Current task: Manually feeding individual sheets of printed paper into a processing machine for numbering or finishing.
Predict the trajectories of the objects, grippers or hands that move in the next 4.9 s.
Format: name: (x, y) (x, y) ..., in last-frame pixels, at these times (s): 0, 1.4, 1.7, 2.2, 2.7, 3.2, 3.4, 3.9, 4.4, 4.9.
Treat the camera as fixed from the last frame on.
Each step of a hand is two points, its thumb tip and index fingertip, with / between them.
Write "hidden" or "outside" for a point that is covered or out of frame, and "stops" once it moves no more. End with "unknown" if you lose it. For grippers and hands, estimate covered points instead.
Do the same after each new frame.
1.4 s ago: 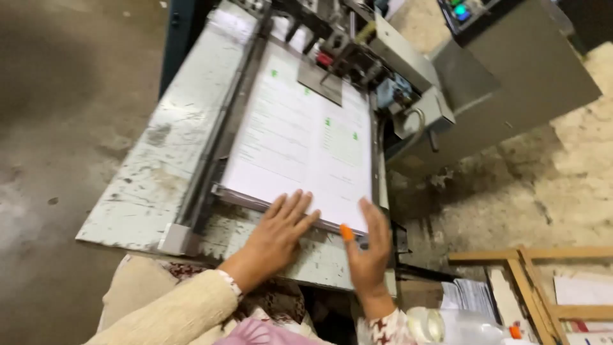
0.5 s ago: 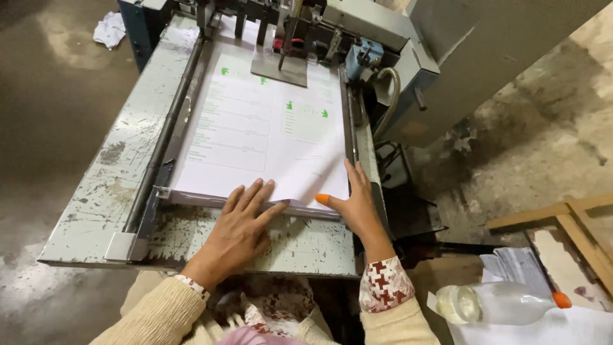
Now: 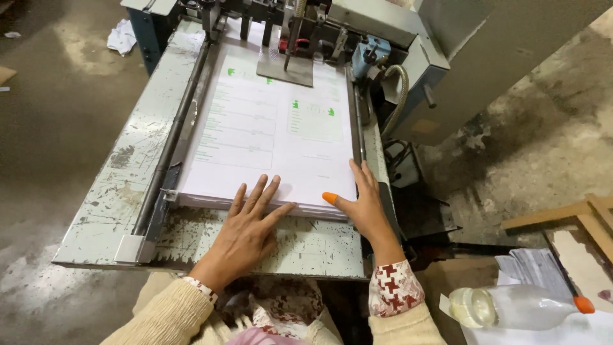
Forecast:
left hand: (270, 234)/(296, 205) (270, 236)/(295, 204) (270, 238)/(297, 206) (277, 241)/(289, 203) (283, 236)/(295, 203) (284, 236)/(289, 203) (282, 233)/(293, 200) (282, 236)/(297, 205) (282, 237)/(290, 205) (276, 236)/(284, 201)
right hand: (320, 196)/(352, 161) (309, 199)/(350, 159) (305, 197)/(347, 158) (313, 198)/(349, 156) (319, 196)/(354, 154) (325, 191)/(356, 153) (324, 191)/(356, 153) (319, 189)/(356, 153) (318, 187)/(357, 154) (314, 191)/(349, 155)

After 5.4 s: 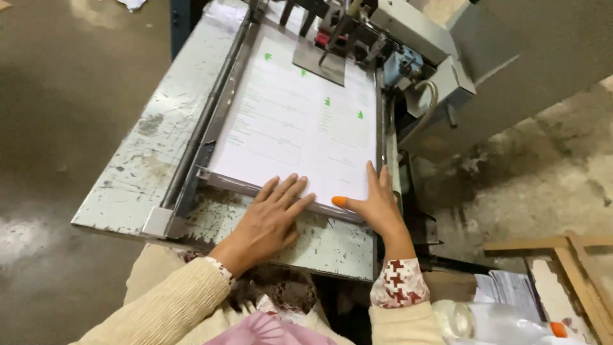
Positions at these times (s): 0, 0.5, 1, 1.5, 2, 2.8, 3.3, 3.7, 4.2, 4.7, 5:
right hand: (330, 205)/(371, 164) (330, 193)/(374, 162) (332, 196)/(376, 161) (330, 192)/(375, 162) (332, 197)/(376, 161) (332, 198)/(374, 162) (328, 190)/(374, 162) (333, 197)/(374, 162) (328, 188)/(374, 162) stops

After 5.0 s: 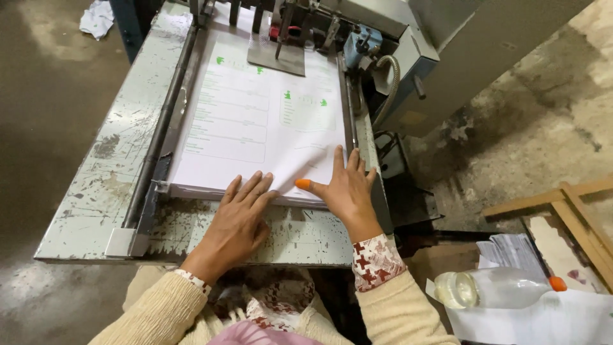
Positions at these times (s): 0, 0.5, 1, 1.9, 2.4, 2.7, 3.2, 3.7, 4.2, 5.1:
white paper sheet with green print: (264, 114) (262, 102) (261, 118) (259, 123) (260, 124) (260, 125) (255, 126) (256, 121) (259, 117) (260, 116)
right hand: (293, 178)/(341, 147) (301, 193)/(339, 150) (290, 190)/(335, 150) (301, 189)/(340, 146) (301, 185)/(339, 147) (297, 185)/(338, 145) (291, 188)/(326, 148) (284, 183)/(326, 147) (310, 186)/(342, 144) (306, 189)/(336, 155)

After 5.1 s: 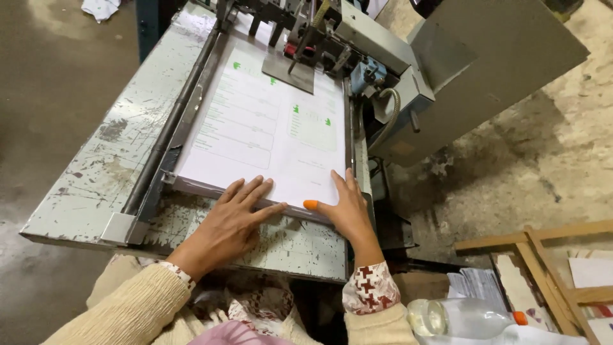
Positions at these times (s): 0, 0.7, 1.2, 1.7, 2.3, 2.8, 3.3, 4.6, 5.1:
left hand: (250, 230)/(286, 204) (253, 228)/(281, 202) (250, 230)/(285, 203) (255, 232)/(285, 203) (262, 230)/(276, 197) (262, 231)/(278, 197) (260, 231)/(274, 200) (250, 233)/(284, 202) (254, 229)/(279, 205)
right hand: (305, 202)/(335, 172) (302, 201)/(333, 170) (300, 201)/(333, 168) (298, 198)/(333, 170) (315, 193)/(342, 170) (323, 197)/(341, 171) (320, 192)/(338, 174) (316, 209)/(349, 171) (307, 200)/(348, 171)

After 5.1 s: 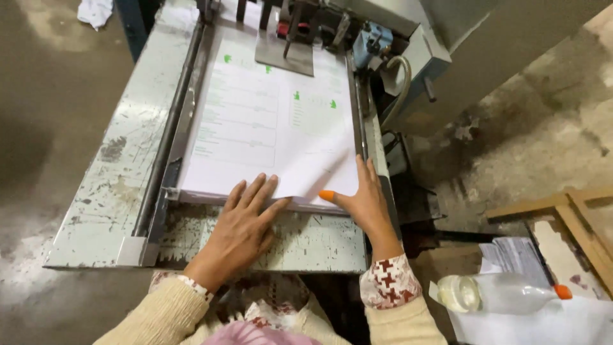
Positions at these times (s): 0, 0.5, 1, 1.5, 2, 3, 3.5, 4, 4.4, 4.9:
right hand: (317, 194)/(360, 156) (320, 196)/(359, 157) (320, 195)/(360, 158) (314, 194)/(359, 156) (315, 194)/(358, 158) (312, 188)/(352, 154) (307, 189)/(346, 156) (313, 199)/(344, 156) (302, 194)/(340, 156) (305, 197)/(343, 157)

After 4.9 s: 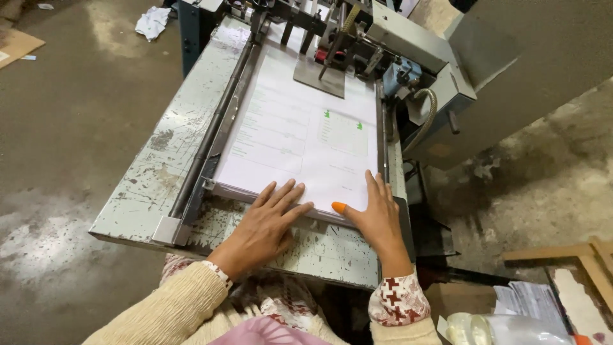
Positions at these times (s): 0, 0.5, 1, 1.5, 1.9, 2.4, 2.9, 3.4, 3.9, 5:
white paper sheet with green print: (304, 127) (303, 132) (302, 135) (307, 139) (311, 140) (309, 139) (306, 141) (307, 135) (314, 129) (314, 130)
left hand: (286, 234)/(315, 206) (286, 235)/(313, 210) (299, 235)/(312, 203) (298, 236)/(317, 210) (301, 235)/(314, 205) (298, 236)/(317, 210) (300, 236)/(314, 210) (290, 239)/(315, 212) (292, 229)/(316, 206) (295, 231)/(318, 208)
right hand: (332, 205)/(370, 172) (324, 201)/(366, 174) (337, 207)/(370, 173) (336, 198)/(373, 173) (341, 197)/(376, 172) (343, 202)/(378, 170) (336, 197)/(374, 175) (330, 198)/(371, 179) (344, 192)/(377, 175) (346, 196)/(386, 177)

